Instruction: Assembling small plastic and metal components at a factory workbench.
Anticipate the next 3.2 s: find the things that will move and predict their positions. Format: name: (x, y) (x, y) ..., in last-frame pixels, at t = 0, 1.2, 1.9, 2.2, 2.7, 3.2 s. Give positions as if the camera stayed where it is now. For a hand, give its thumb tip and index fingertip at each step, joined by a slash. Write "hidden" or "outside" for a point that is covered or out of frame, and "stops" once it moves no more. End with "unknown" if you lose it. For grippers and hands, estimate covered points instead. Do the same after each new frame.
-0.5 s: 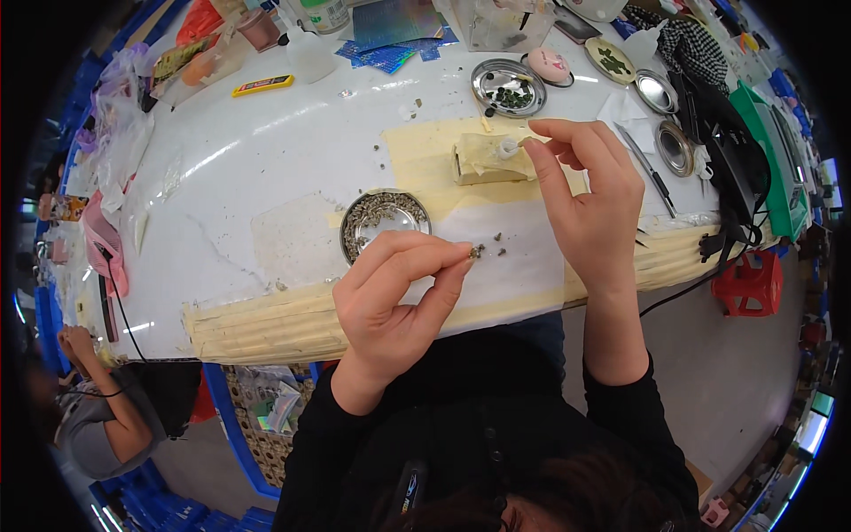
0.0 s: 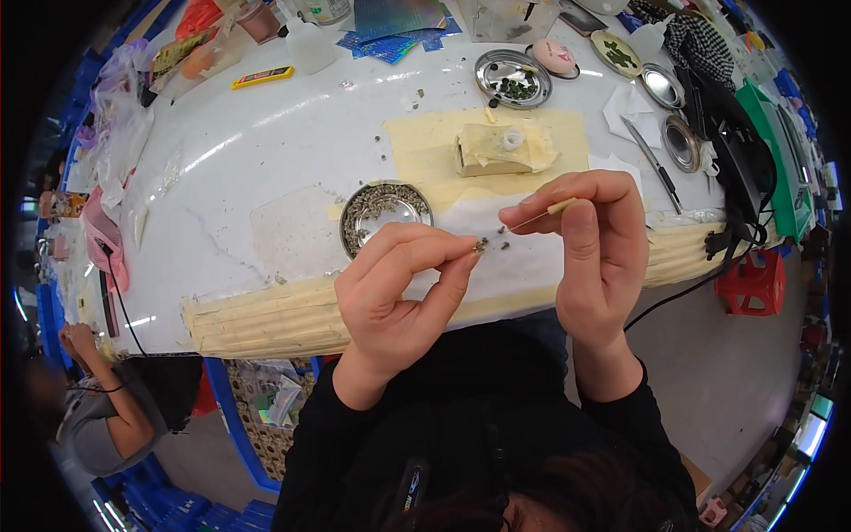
needle applicator with yellow handle: (553, 210) (535, 218) (525, 140) stops
right hand: (570, 204)/(558, 191) (554, 207)/(541, 204) (513, 188)/(516, 173) (485, 239)/(491, 233) stops

